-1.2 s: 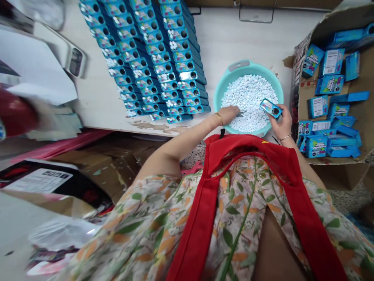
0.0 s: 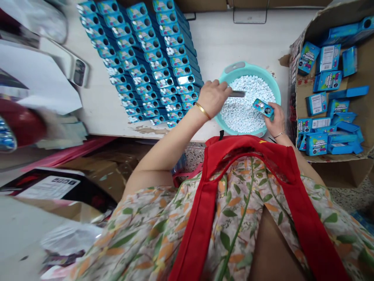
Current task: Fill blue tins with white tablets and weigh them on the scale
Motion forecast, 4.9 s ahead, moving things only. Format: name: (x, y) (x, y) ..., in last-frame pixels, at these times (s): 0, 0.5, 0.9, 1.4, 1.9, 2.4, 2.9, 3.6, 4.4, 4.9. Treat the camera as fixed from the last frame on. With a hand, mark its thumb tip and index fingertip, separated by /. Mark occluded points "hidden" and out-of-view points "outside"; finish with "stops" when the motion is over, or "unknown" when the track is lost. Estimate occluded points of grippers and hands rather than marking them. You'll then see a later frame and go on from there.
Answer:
metal scoop: (237, 94) (250, 107) (249, 109) (255, 105) (254, 106) (251, 109) (244, 97) (248, 115) (251, 110) (188, 121)
blue tin: (264, 108) (274, 106) (272, 104) (261, 109) (274, 103) (264, 105) (263, 106) (269, 104) (251, 117) (198, 122)
left hand: (228, 96)/(233, 95) (245, 111)/(250, 108) (241, 112)/(246, 108) (250, 109)/(252, 109) (248, 112)/(253, 108) (241, 109)/(247, 106) (231, 99)/(235, 99) (239, 118)/(243, 113) (240, 118)/(244, 104) (195, 127)/(189, 126)
right hand: (263, 114)/(267, 104) (270, 113)/(278, 103) (269, 111)/(276, 102) (260, 114)/(261, 105) (271, 111)/(278, 101) (266, 113)/(266, 101) (263, 111)/(266, 102) (267, 111)/(273, 100) (249, 119)/(250, 109) (306, 98)/(323, 94)

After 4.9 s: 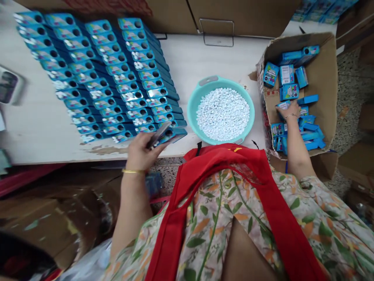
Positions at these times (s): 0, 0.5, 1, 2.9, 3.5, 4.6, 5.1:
metal scoop: (160, 134) (166, 131) (223, 104) (231, 120) (227, 115) (227, 118) (232, 110)
blue tin: (285, 106) (284, 98) (260, 119) (250, 106) (236, 113) (246, 106) (238, 111)
left hand: (170, 140)/(162, 140) (171, 137)/(158, 128) (216, 111)/(219, 108) (228, 126)/(232, 122) (218, 119)/(222, 117) (220, 123)/(223, 118) (223, 112)/(226, 115)
right hand: (276, 105)/(290, 101) (273, 108)/(287, 91) (262, 117)/(260, 113) (248, 115)/(255, 105) (240, 121)/(238, 112) (247, 115)/(251, 106) (241, 119)/(240, 110)

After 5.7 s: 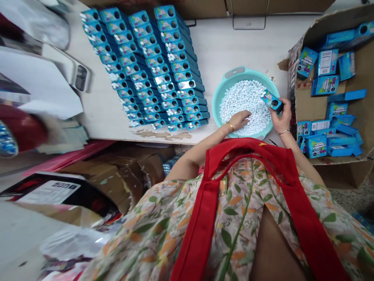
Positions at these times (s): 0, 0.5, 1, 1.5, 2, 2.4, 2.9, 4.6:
metal scoop: (251, 116) (252, 107) (240, 97) (252, 120) (254, 107) (260, 112) (209, 19) (253, 119)
blue tin: (272, 101) (261, 107) (266, 104) (269, 101) (257, 111) (261, 109) (206, 25) (194, 18)
left hand: (247, 120)/(251, 117) (242, 110)/(246, 108) (231, 101)/(235, 100) (247, 125)/(249, 120) (246, 111)/(248, 112) (247, 117)/(255, 105) (201, 36)/(202, 25) (250, 123)/(252, 119)
right hand: (270, 109)/(276, 100) (262, 114)/(262, 104) (266, 112)/(270, 102) (268, 109)/(274, 100) (258, 117)/(256, 108) (254, 118)/(255, 108) (297, 81)/(312, 66) unknown

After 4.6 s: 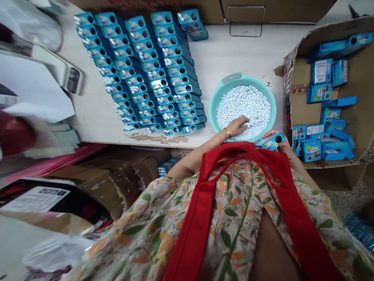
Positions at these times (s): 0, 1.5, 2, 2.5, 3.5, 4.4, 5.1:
metal scoop: (250, 123) (231, 103) (248, 122) (249, 117) (250, 126) (238, 98) (247, 125)
blue tin: hidden (264, 114) (270, 108) (254, 116) (266, 106) (260, 111) (264, 108)
left hand: (247, 127)/(249, 123) (224, 110)/(227, 108) (242, 128)/(245, 123) (239, 120)/(241, 121) (245, 130)/(247, 126) (229, 105)/(233, 103) (240, 129)/(242, 124)

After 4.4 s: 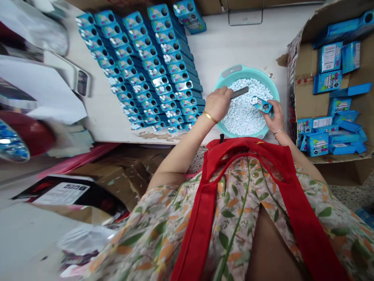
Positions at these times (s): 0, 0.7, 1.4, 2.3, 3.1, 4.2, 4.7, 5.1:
metal scoop: (240, 92) (250, 119) (247, 94) (247, 113) (256, 104) (221, 96) (226, 70) (242, 56)
teal basin of white tablets: (247, 102) (247, 102) (247, 102) (247, 102) (247, 102) (247, 104) (250, 95) (244, 94)
blue tin: (262, 105) (267, 101) (262, 105) (263, 103) (253, 110) (200, 33) stops
left hand: (231, 100)/(235, 97) (242, 124)/(245, 118) (235, 101)/(238, 99) (237, 118)/(241, 113) (242, 110)/(248, 100) (222, 106)/(217, 107) (225, 84)/(223, 81) (232, 63)/(232, 58)
right hand: (261, 112)/(265, 102) (264, 108)/(270, 98) (260, 111)/(262, 101) (261, 109)/(265, 99) (247, 111)/(250, 101) (278, 102)/(277, 100) (283, 103)/(280, 101) (246, 129)/(251, 131)

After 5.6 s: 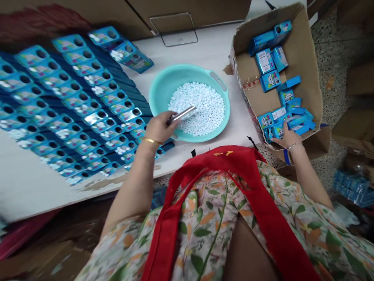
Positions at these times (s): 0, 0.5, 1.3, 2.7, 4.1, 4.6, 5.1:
metal scoop: (183, 114) (186, 128) (206, 112) (204, 111) (203, 106) (196, 108) (204, 115)
blue tin: (280, 133) (270, 92) (237, 135) (212, 112) (210, 106) (216, 98) (221, 92)
left hand: (179, 120)/(177, 115) (184, 135)/(183, 133) (207, 115)/(206, 110) (199, 115)/(201, 119) (198, 111)/(199, 113) (190, 114)/(192, 112) (201, 119)/(200, 115)
right hand: (271, 134)/(286, 122) (273, 92)/(262, 92) (241, 131)/(232, 122) (218, 117)/(214, 108) (219, 114)/(212, 102) (223, 108)/(222, 95) (226, 104)/(228, 92)

